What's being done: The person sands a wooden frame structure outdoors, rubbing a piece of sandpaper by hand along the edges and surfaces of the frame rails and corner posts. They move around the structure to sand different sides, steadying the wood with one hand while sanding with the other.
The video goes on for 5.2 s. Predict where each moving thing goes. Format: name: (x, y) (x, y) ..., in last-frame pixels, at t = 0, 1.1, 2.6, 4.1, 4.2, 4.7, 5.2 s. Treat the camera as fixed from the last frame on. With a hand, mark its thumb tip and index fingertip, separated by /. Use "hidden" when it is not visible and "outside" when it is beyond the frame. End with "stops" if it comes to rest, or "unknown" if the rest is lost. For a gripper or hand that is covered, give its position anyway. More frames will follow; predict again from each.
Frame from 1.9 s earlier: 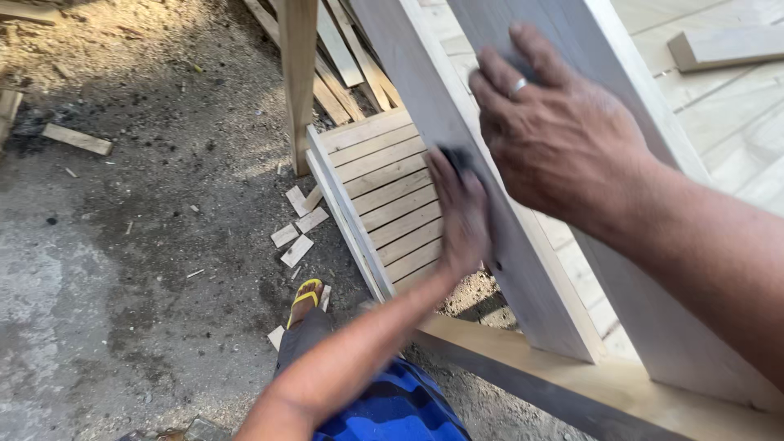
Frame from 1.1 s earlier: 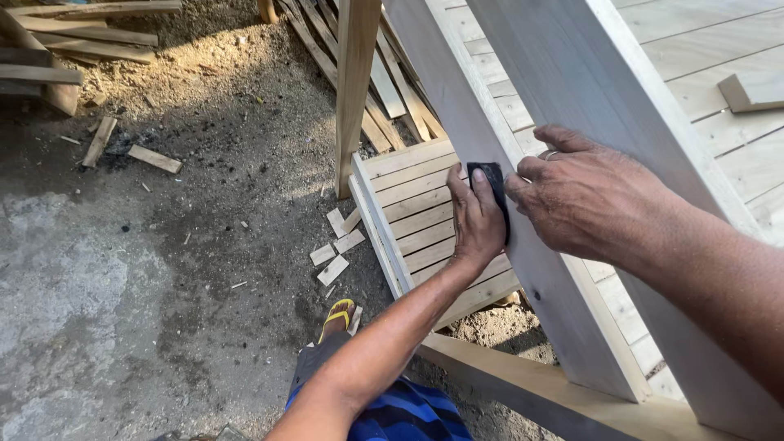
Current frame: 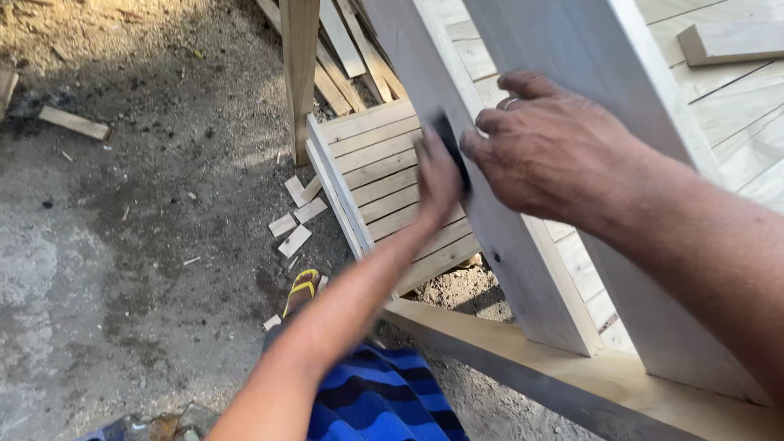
black piece of sandpaper: (450, 147) (468, 181) (439, 114) (431, 87) (450, 150) (439, 122) (407, 46)
left hand: (425, 122)/(444, 123) (447, 136)/(438, 125) (433, 101)/(396, 71) (439, 99)/(404, 66) (447, 116)/(413, 77) (432, 94)/(395, 63) (407, 37)/(365, 6)
right hand: (478, 138)/(489, 147) (498, 133)/(470, 129) (476, 162)/(461, 125) (488, 138)/(476, 128) (485, 141)/(480, 130) (487, 140)/(472, 130) (492, 152)/(470, 134)

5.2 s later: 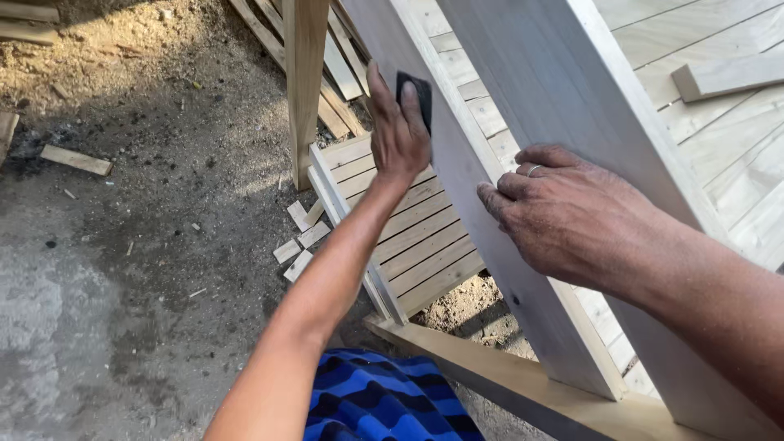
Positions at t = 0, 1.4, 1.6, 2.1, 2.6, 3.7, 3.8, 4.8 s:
black piece of sandpaper: (416, 100) (392, 65) (421, 123) (430, 144) (461, 203) (518, 298) (510, 281) (430, 140)
left hand: (416, 94)/(374, 63) (384, 44)/(360, 48) (410, 86)/(384, 75) (418, 105)/(411, 94) (444, 155)/(435, 148) (509, 260)/(469, 228) (507, 255)/(468, 223) (417, 98)/(408, 102)
right hand: (508, 208)/(482, 185) (482, 187)/(459, 139) (461, 152)/(450, 117) (459, 153)/(461, 138) (434, 138)/(471, 150) (492, 190)/(480, 173) (492, 195)/(480, 174) (522, 234)/(495, 193)

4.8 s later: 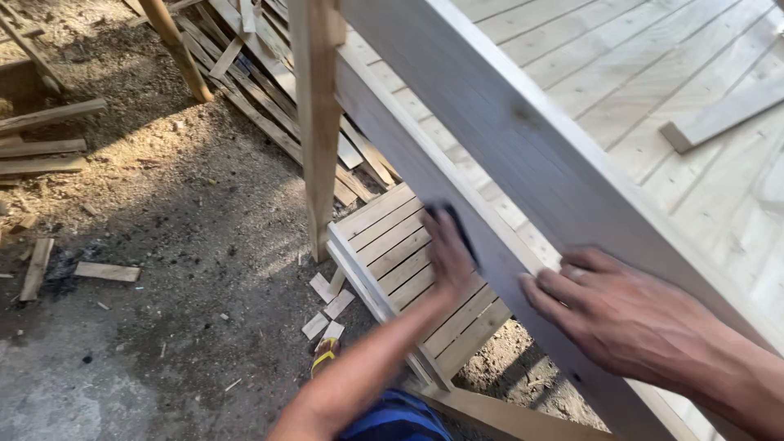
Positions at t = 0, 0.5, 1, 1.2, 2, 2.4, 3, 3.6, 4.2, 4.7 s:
black piece of sandpaper: (453, 229) (427, 235) (375, 191) (359, 161) hidden hidden (340, 170) hidden hidden hidden
left hand: (438, 200)/(424, 194) (406, 210)/(426, 225) (319, 50)/(296, 23) outside (343, 87)/(285, 24) (345, 86)/(286, 23) (339, 80)/(278, 18) (347, 82)/(293, 27) (351, 96)/(305, 39) (353, 116)/(325, 58)
right hand: (564, 313)/(528, 275) (419, 282)/(450, 223) (361, 190)/(366, 194) (353, 147)/(364, 141) (346, 156)/(347, 144) (333, 157)/(342, 149) (338, 179)/(335, 158) (338, 154)/(339, 135) (333, 159)/(338, 144) (346, 145)/(361, 141)

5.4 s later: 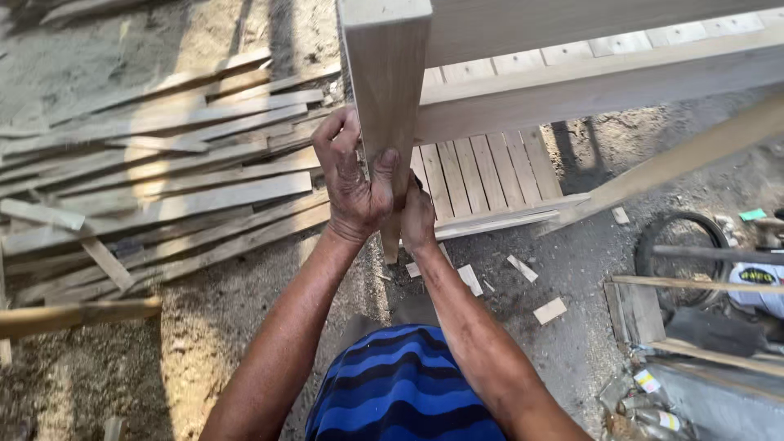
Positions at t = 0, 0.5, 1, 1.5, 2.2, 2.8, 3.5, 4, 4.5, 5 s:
black piece of sandpaper: (415, 181) (421, 175) (425, 167) (481, 121) (377, 52) outside outside (430, 93) (494, 16) (416, 3)
left hand: (396, 151)/(362, 114) (396, 156)/(361, 117) (366, 143)/(355, 105) (379, 66)/outside (399, 54)/outside (445, 125)/outside (457, 127)/outside (441, 127)/outside (430, 128)/(410, 1) (434, 116)/outside
right hand: (414, 169)/(393, 157) (423, 173)/(398, 166) (416, 192)/(424, 151) (453, 144)/(457, 104) (352, 20)/outside outside (344, 2)/outside (443, 47)/outside (474, 12)/outside outside

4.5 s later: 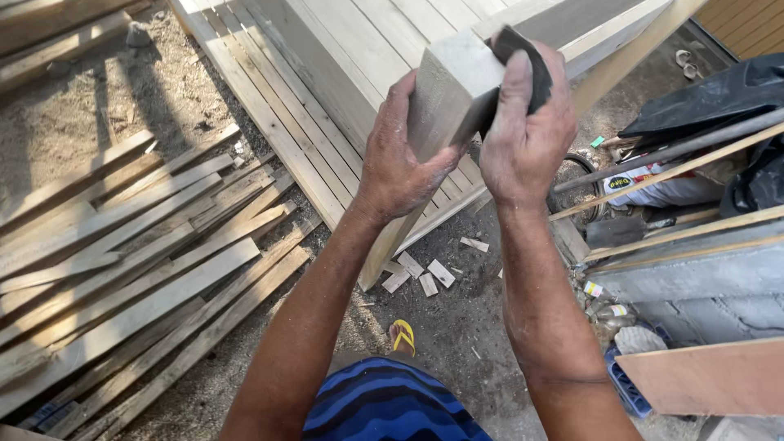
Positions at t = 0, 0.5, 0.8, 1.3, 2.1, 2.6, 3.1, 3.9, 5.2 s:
black piece of sandpaper: (521, 71) (506, 78) (495, 96) (477, 56) (384, 221) (408, 206) (399, 208) (403, 199) (404, 189)
left hand: (457, 150)/(419, 68) (461, 141)/(410, 59) (456, 144)/(403, 61) (421, 143)/(413, 87) (332, 222)/(335, 201) (362, 214)/(358, 201) (379, 210)/(369, 195) (412, 196)/(347, 232) (405, 161)/(366, 203)
right hand: (520, 73)/(507, 59) (506, 45)/(500, 18) (488, 70)/(492, 33) (432, 130)/(426, 94) (397, 251)/(374, 234) (421, 221)/(392, 232) (414, 222)/(387, 229) (427, 209)/(411, 211) (404, 166)/(413, 87)

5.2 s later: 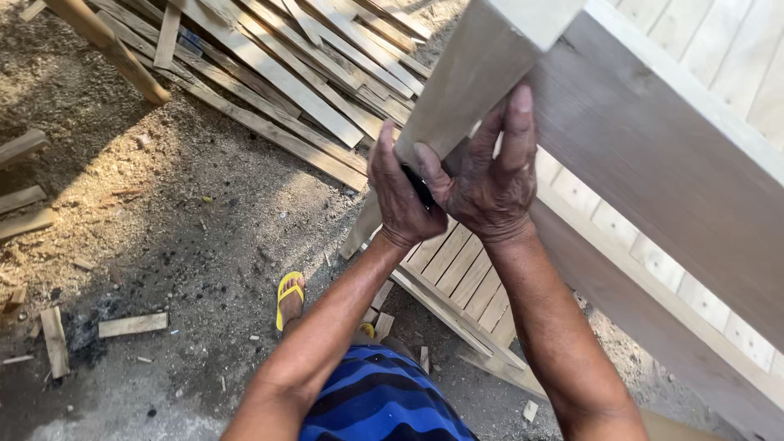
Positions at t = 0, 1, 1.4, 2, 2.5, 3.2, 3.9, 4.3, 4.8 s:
black piece of sandpaper: (416, 186) (405, 191) (391, 196) (391, 170) (397, 250) outside outside outside outside
left hand: (450, 181)/(382, 141) (436, 193)/(383, 152) (422, 191)/(363, 151) (432, 165)/(363, 118) (367, 230)/(422, 234) outside outside outside outside
right hand: (423, 140)/(508, 84) (445, 160)/(509, 93) (432, 157)/(496, 98) (384, 191)/(449, 145) (398, 283)/(396, 245) outside outside outside outside

